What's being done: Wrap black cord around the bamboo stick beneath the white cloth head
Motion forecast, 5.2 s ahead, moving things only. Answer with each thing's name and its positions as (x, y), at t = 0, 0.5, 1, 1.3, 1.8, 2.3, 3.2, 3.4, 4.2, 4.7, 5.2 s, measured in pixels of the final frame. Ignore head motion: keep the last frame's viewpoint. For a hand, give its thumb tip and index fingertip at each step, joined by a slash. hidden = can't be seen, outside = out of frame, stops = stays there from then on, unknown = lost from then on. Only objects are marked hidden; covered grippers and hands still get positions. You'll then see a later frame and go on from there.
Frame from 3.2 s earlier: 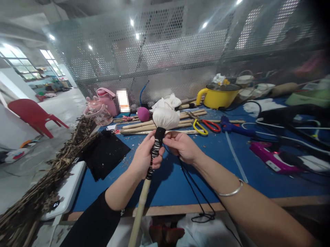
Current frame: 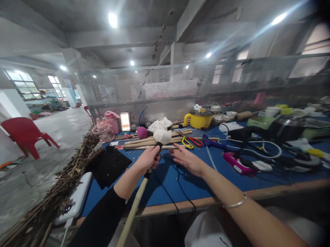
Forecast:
bamboo stick with white cloth head: (146, 178) (137, 169) (143, 176) (143, 179) (147, 183) (146, 173) (151, 170) (150, 173) stops
black cord: (179, 180) (177, 178) (175, 176) (170, 182) (166, 182) (169, 181) (169, 177) stops
left hand: (160, 146)/(161, 151) (147, 127)/(151, 132) (153, 138)/(154, 143) (155, 143)/(155, 148) (166, 148)/(165, 152) (158, 143)/(157, 146) (152, 141)/(155, 147) (154, 143)/(160, 154) (160, 149)/(155, 149) (160, 149)/(158, 150) (157, 149)/(157, 149)

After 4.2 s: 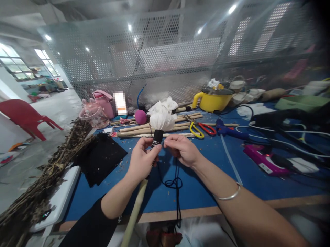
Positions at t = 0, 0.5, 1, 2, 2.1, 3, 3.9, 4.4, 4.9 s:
bamboo stick with white cloth head: (146, 179) (148, 177) (148, 177) (146, 178) (147, 178) (140, 175) (141, 178) (147, 178) (142, 179)
left hand: (162, 145)/(155, 142) (161, 145)/(159, 145) (157, 143)/(157, 142) (160, 145)/(161, 147) (160, 145)/(160, 146) (152, 137)/(152, 145) (148, 138)/(151, 145) (155, 141)/(160, 150) (158, 145)/(152, 142)
right hand: (164, 141)/(166, 147) (162, 141)/(162, 140) (158, 142)/(160, 145) (160, 143)/(164, 146) (162, 142)/(165, 145) (156, 148)/(158, 144) (154, 142)/(156, 145) (157, 145)/(159, 146) (160, 142)/(163, 147)

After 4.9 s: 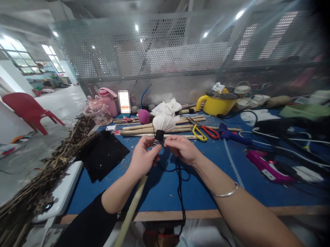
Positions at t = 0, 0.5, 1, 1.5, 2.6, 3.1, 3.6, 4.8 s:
bamboo stick with white cloth head: (145, 177) (147, 175) (149, 174) (145, 176) (128, 165) (132, 164) (132, 159) (129, 170)
black cord: (180, 185) (179, 186) (182, 188) (184, 181) hidden (175, 172) (167, 165) hidden
left hand: (162, 145)/(156, 141) (162, 143)/(155, 140) (164, 145)/(162, 144) (161, 143)/(158, 141) (125, 127)/(129, 130) (130, 128)/(133, 132) (130, 128)/(134, 131) (135, 128)/(137, 132)

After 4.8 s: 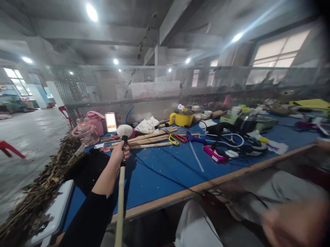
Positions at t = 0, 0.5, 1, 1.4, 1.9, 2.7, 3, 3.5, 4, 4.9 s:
bamboo stick with white cloth head: (122, 176) (127, 179) (127, 180) (131, 186) (130, 176) (139, 166) (139, 168) (139, 177) (140, 168) (139, 171)
black cord: hidden (172, 177) (156, 179) (158, 185) (156, 178) (155, 173) (155, 175) (156, 179) (159, 173) (159, 177)
left hand: (125, 140)/(127, 142) (142, 146)/(141, 150) (136, 146)/(139, 149) (149, 152)/(147, 159) (145, 141)/(145, 144) (147, 145)/(143, 147) (146, 145)/(147, 151) (150, 152)/(145, 149) (147, 146)/(143, 145) (147, 146)/(145, 148)

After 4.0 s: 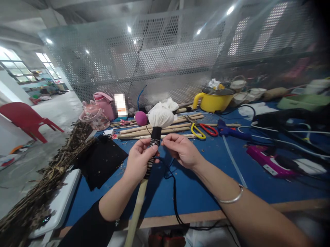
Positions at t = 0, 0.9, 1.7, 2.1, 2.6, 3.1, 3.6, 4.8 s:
left hand: (158, 146)/(153, 141) (159, 146)/(156, 145) (157, 145)/(152, 142) (156, 143)/(151, 142) (156, 144)/(151, 143) (155, 143)/(152, 143) (156, 145)/(152, 144) (152, 141)/(153, 144)
right hand: (163, 141)/(164, 145) (159, 144)/(164, 147) (163, 141)/(165, 144) (162, 143)/(159, 143) (160, 143)/(161, 145) (161, 143)/(159, 144) (163, 143)/(160, 143) (157, 146)/(160, 150)

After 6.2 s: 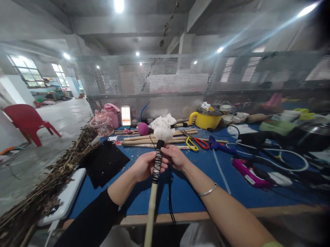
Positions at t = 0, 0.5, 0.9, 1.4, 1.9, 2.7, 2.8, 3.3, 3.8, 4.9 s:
bamboo stick with white cloth head: (155, 180) (138, 179) (138, 177) (139, 175) (139, 173) (139, 179) (137, 178) (136, 180) (137, 180) (138, 177)
black cord: (171, 192) (173, 193) (166, 178) (161, 173) (160, 176) (158, 186) (159, 185) (171, 180) (168, 181) (165, 192)
left hand: (158, 152)/(163, 155) (144, 139)/(146, 147) (138, 140)/(140, 146) (136, 141)/(140, 146) (137, 141)/(140, 147) (139, 142)/(141, 147) (139, 142)/(142, 147) (144, 143)/(146, 149) (145, 143)/(147, 149) (157, 146)/(154, 152)
right hand: (160, 148)/(160, 151) (159, 151)/(156, 155) (162, 147)/(161, 149) (151, 140)/(151, 141) unknown

